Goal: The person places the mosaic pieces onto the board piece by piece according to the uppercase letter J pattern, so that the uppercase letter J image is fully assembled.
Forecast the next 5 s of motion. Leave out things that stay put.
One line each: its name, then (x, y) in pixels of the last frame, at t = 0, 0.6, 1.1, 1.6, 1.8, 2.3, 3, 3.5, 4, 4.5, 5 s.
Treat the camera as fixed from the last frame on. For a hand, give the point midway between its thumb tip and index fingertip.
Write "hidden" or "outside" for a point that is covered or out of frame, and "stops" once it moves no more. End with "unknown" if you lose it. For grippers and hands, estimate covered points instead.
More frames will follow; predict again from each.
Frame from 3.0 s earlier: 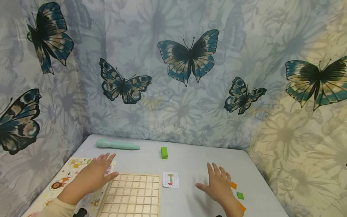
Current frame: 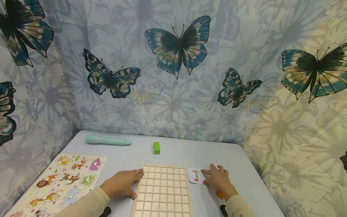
orange square tile: (226, 180) (226, 180) (226, 180) (225, 179) (217, 175) (166, 172) (157, 174) stops
right hand: (208, 178) (231, 177) (235, 185) (232, 182) (223, 178) (174, 175) (163, 176) (185, 172) (237, 187) (237, 190) (235, 187)

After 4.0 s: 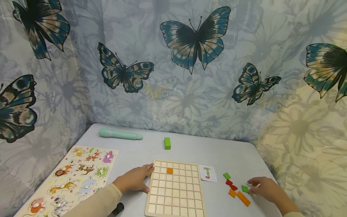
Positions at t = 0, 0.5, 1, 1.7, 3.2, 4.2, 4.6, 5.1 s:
green square tile: (245, 189) (244, 188) (242, 184) (183, 171) (176, 170) stops
orange square tile: (232, 193) (232, 193) (232, 193) hidden hidden (229, 191) (210, 181) (184, 171)
right hand: (250, 188) (250, 191) (248, 187) (191, 173) (216, 186) (237, 197) (218, 184) (192, 174)

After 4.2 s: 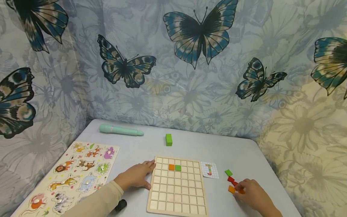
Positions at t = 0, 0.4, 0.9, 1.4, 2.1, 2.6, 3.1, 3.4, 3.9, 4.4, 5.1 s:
orange square tile: (232, 189) (212, 179) (186, 169) stops
orange square tile: (248, 198) (248, 198) (248, 198) (248, 198) (248, 198) (248, 198) (248, 198) (248, 198) (222, 183) (181, 174) (178, 174)
right hand: (240, 195) (220, 182) (194, 171) (190, 170) (230, 172) (239, 176) unknown

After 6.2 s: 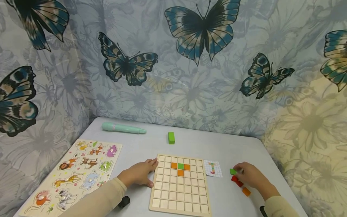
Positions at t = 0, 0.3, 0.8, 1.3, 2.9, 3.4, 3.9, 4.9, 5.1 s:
green square tile: (233, 172) (233, 171) (186, 179) (181, 179) stops
orange square tile: (246, 192) (246, 192) (246, 192) (246, 192) hidden (245, 191) (224, 190) (181, 187) (179, 187)
right hand: (240, 174) (239, 172) (194, 180) (188, 181) (237, 186) (255, 198) unknown

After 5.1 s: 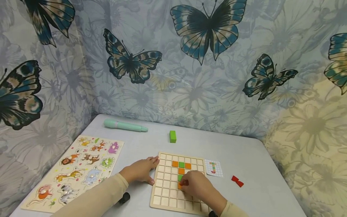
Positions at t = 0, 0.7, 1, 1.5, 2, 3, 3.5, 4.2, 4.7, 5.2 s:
red quarter-circle tile: (240, 184) (238, 182) (235, 183) (237, 187) (236, 188) (185, 192) (182, 194) stops
right hand: (185, 189) (242, 187) (241, 185) (241, 189) (240, 189) (190, 197) (187, 198) (187, 198) (190, 196) (237, 179)

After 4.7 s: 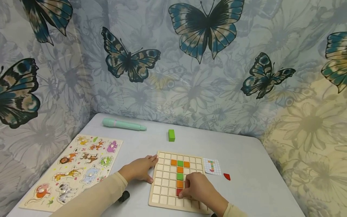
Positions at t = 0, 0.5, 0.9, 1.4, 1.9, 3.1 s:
red quarter-circle tile: (227, 177) (227, 177) (227, 176) (210, 174) (174, 192) hidden
right hand: (189, 194) (235, 177) (234, 178) (215, 179) (179, 198) unknown

